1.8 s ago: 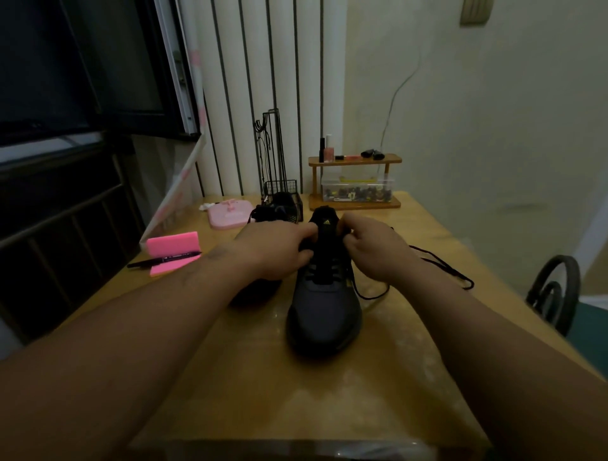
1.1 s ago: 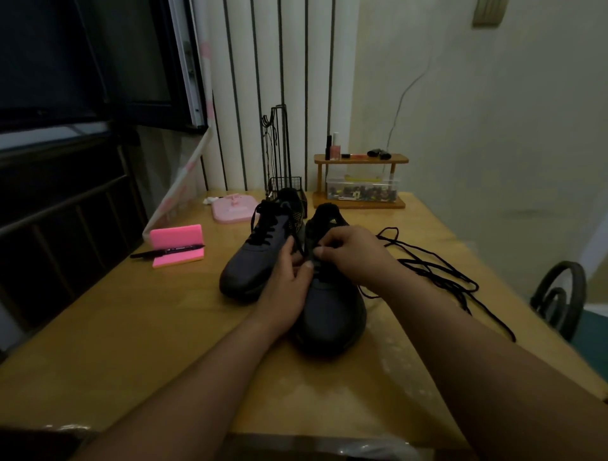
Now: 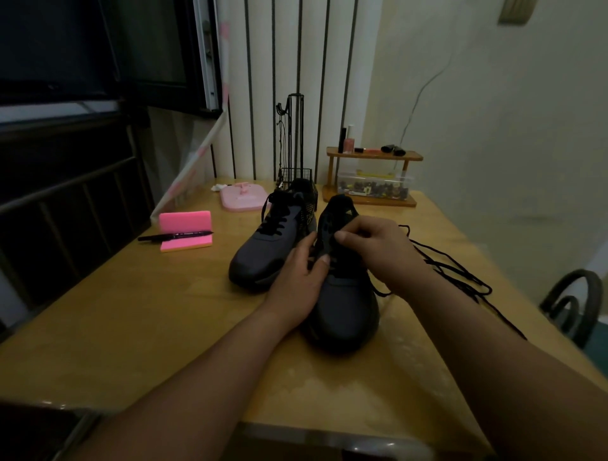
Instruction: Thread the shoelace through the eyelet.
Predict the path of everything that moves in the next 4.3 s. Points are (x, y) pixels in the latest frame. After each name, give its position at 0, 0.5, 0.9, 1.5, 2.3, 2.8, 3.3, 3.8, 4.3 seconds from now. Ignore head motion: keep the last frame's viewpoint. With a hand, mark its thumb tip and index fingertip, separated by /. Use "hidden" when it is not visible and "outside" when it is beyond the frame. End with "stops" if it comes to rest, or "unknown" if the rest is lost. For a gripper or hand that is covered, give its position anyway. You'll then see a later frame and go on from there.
black shoelace: (344, 261) (344, 264) (342, 262) (350, 252) (346, 254) (340, 254) (335, 253) (329, 244) (354, 252)
left hand: (327, 251)/(318, 227) (326, 253)/(315, 228) (327, 255)/(313, 227) (340, 248)/(339, 248) (322, 215)/(318, 236) (338, 237)/(325, 256) (324, 232)/(305, 222) (259, 187)/(268, 193) (343, 262)/(337, 245)
right hand: (339, 232)/(339, 239) (326, 244)/(341, 248) (321, 235)/(333, 240) (339, 259)/(364, 251) (341, 260)/(366, 251) (342, 259)/(367, 251) (343, 259)/(367, 252) (344, 258)/(367, 251) (383, 239)/(387, 238)

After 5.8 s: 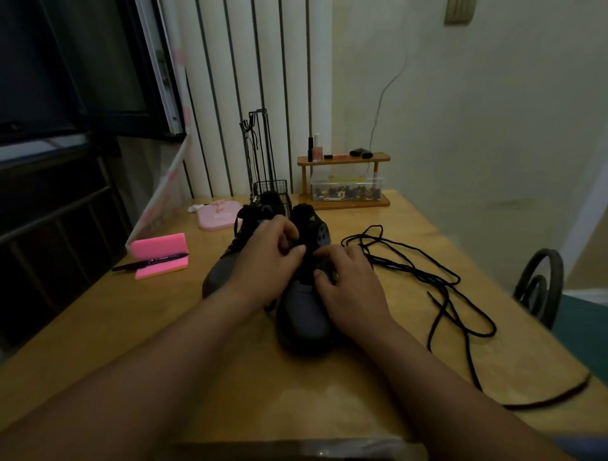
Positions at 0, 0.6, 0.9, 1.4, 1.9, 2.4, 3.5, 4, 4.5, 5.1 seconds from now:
black shoelace: (309, 264) (300, 264) (306, 259) (313, 260) (317, 263) (326, 263) (326, 264) (319, 257) (322, 259) (332, 259)
left hand: (303, 246)/(300, 237) (282, 262)/(280, 242) (300, 230)/(297, 233) (289, 245)/(302, 252) (303, 246)/(298, 248) (309, 262)/(296, 222) (312, 262)/(305, 253) (308, 255)/(305, 250) (315, 263)/(315, 260) (332, 261)/(320, 272)
right hand: (317, 267)/(317, 250) (309, 263)/(314, 259) (314, 264)/(317, 232) (330, 238)/(319, 243) (316, 253)/(316, 256) (316, 251)/(313, 255) (319, 248)/(318, 253) (318, 271)/(334, 271) (320, 274)/(336, 272) (320, 275)/(335, 273)

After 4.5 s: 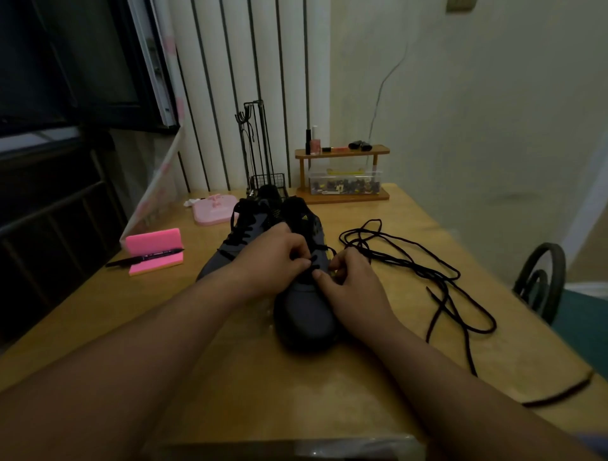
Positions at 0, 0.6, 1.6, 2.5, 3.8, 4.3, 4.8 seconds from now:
black shoelace: (318, 255) (329, 255) (303, 259) (346, 261) (308, 261) (308, 262) (309, 256)
left hand: (311, 259)/(311, 256) (328, 256)/(317, 268) (320, 303)/(305, 280) (305, 295)/(280, 263) (295, 256)/(307, 252) (304, 259)/(296, 258) (302, 253)/(294, 256)
right hand: (316, 270)/(333, 267) (317, 271)/(332, 269) (307, 252)/(316, 267) (381, 210)/(380, 217) (319, 253)/(328, 265) (314, 257)/(331, 267) (309, 259)/(329, 275)

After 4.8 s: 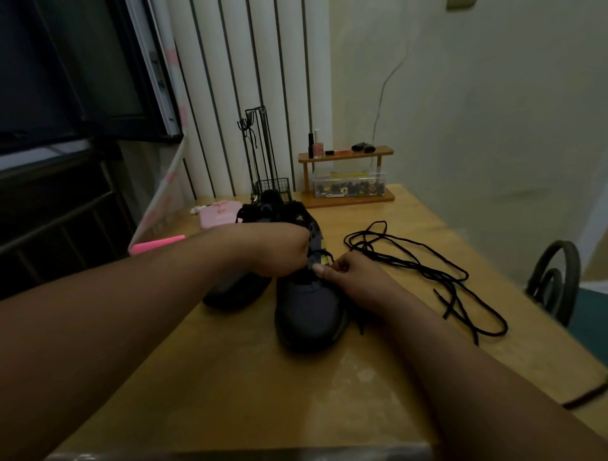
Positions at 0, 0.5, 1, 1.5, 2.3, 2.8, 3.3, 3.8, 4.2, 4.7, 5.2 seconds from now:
black shoelace: (312, 260) (307, 263) (303, 263) (292, 269) (307, 265) (292, 271) (279, 284) (288, 274) (347, 275) (336, 285) (314, 277)
left hand: (304, 257)/(296, 261) (298, 271)/(289, 272) (298, 255)/(286, 267) (269, 260)/(270, 266) (303, 257)/(289, 261) (291, 251)/(280, 240) (268, 235)/(261, 243) (279, 246)/(262, 226) (301, 271)/(299, 260) (306, 274)/(304, 266) (310, 293)/(288, 257)
right hand: (312, 264)/(333, 279) (311, 265)/(329, 286) (317, 261)/(334, 277) (314, 260)/(331, 282) (320, 260)/(332, 282) (323, 259)/(334, 281) (325, 260)/(341, 280) (331, 247)/(343, 276) (326, 243)/(332, 248) (321, 267)/(311, 263) (309, 264)/(312, 267)

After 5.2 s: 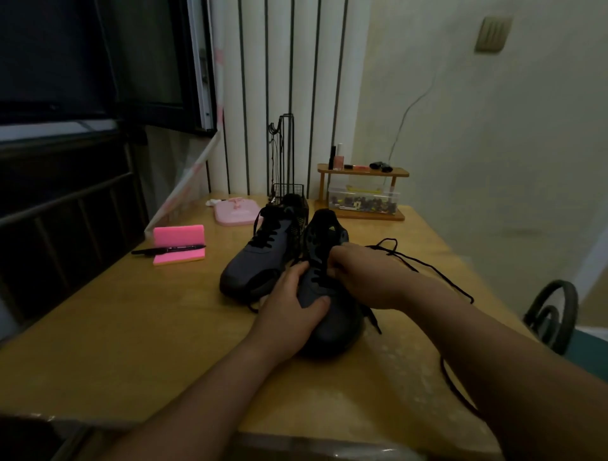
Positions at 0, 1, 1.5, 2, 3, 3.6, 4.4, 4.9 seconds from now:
black shoelace: (333, 281) (342, 277) (343, 274) (348, 279) (343, 268) (342, 269) (357, 264) (345, 272)
left hand: (330, 295)/(309, 259) (309, 272)/(311, 245) (325, 278)/(322, 242) (332, 279)/(329, 246) (333, 284)/(318, 237) (332, 282)/(317, 240) stops
right hand: (330, 268)/(332, 271) (353, 277)/(349, 275) (351, 272)/(348, 268) (341, 266)/(338, 276) (339, 254)/(352, 284) (343, 267)/(348, 265) (395, 229)/(394, 224) (343, 265)/(349, 278)

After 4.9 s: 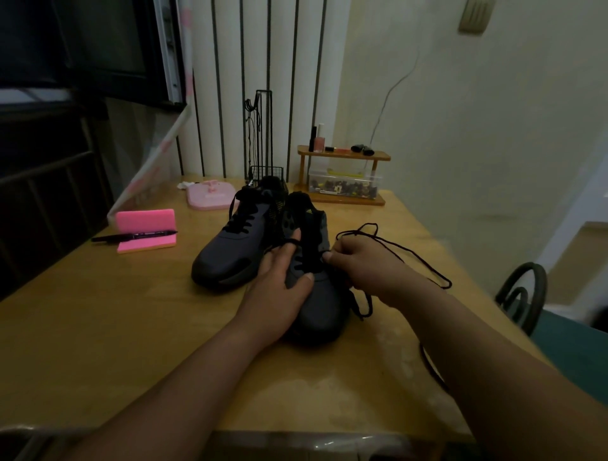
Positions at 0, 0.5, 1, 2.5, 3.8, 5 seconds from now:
dark gray sneaker: (314, 272) (317, 271) (316, 270) (313, 275) (302, 276) (295, 276)
black shoelace: (326, 259) (350, 271) (354, 264) (356, 298) (354, 291) (351, 293)
left hand: (311, 272)/(298, 227) (313, 272)/(299, 225) (312, 272)/(299, 225) (315, 279)/(292, 228) (310, 253)/(305, 262) (279, 253)/(272, 258)
right hand: (324, 251)/(330, 265) (357, 225)/(359, 240) (387, 209)/(388, 216) (302, 249)/(306, 259) (315, 236)/(320, 249) (319, 239)/(325, 257)

